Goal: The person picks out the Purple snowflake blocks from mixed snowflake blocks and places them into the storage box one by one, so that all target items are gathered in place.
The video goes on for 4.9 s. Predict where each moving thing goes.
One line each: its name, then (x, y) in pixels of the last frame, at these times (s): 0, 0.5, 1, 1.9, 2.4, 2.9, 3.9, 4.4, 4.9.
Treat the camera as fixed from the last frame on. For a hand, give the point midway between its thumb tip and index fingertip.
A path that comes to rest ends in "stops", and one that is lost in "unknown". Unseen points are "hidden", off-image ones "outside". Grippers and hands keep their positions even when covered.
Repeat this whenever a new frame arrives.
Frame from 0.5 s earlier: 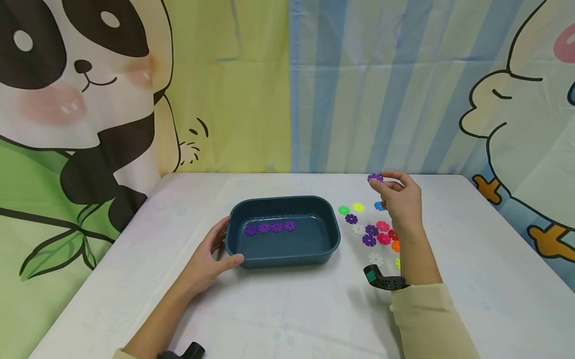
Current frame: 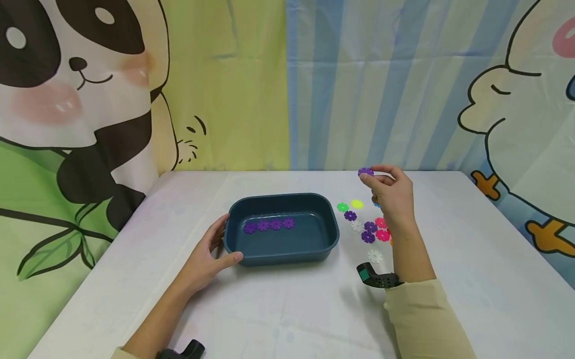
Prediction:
purple snowflake block: (366, 173) (349, 175) (324, 178) (295, 188) (278, 205) (266, 225) (262, 231) (253, 232) (252, 239)
right hand: (366, 171) (349, 173) (324, 175) (293, 187) (276, 206) (262, 227) (255, 233) stops

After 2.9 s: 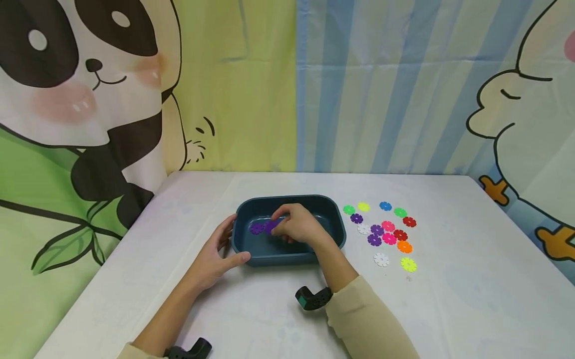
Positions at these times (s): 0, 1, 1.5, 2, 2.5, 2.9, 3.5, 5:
purple snowflake block: (272, 225) (269, 231) (260, 232) (259, 239) stops
right hand: (269, 227) (262, 233) (257, 232) (260, 231) (278, 209) (306, 182) (337, 171) (363, 204)

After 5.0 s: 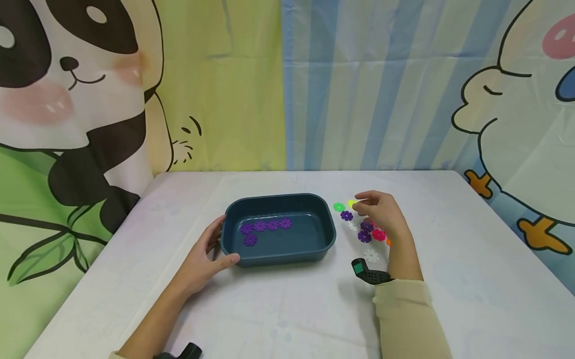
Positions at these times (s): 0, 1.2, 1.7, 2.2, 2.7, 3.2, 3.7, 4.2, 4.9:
purple snowflake block: (347, 215) (346, 215) (346, 213) (348, 203) (349, 191) (346, 184) (329, 187) (321, 189) (302, 194)
right hand: (353, 201) (348, 216) (347, 213) (349, 201) (351, 189) (347, 183) (331, 185) (322, 187) (302, 193)

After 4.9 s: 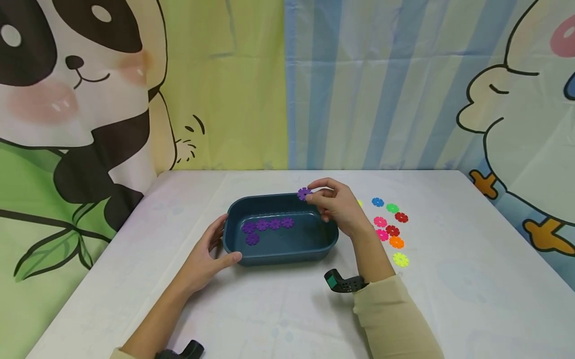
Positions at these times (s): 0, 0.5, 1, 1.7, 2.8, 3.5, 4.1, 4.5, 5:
purple snowflake block: (305, 193) (288, 201) (276, 211) (272, 230) (267, 235) stops
right hand: (305, 192) (288, 201) (275, 211) (271, 229) (264, 229) (272, 215) (280, 204) (292, 194) (310, 187)

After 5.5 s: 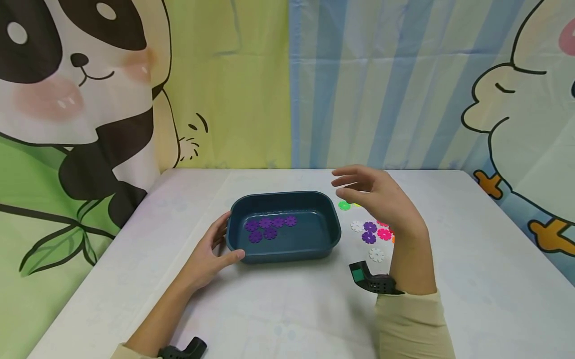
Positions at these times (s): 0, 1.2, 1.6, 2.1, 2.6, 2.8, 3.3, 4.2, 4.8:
purple snowflake block: (370, 227) (370, 227) (370, 227) (370, 226) (372, 223) (372, 217) (373, 203) (375, 183) (363, 179)
right hand: (334, 183) (380, 206) (372, 223) (370, 229) (372, 226) (371, 220) (371, 202) (374, 181) (361, 177)

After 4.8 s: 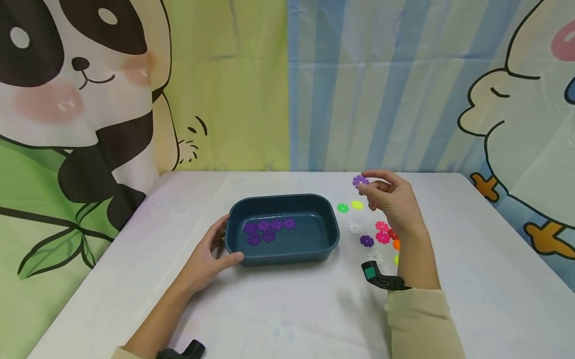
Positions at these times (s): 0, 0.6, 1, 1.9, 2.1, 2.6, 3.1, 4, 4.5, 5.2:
purple snowflake block: (360, 182) (344, 182) (328, 188) (296, 203) (288, 208) (284, 227) (286, 232) stops
right hand: (359, 179) (342, 180) (326, 186) (293, 203) (284, 209) (279, 230) (280, 235) (279, 231) (292, 218) (307, 206)

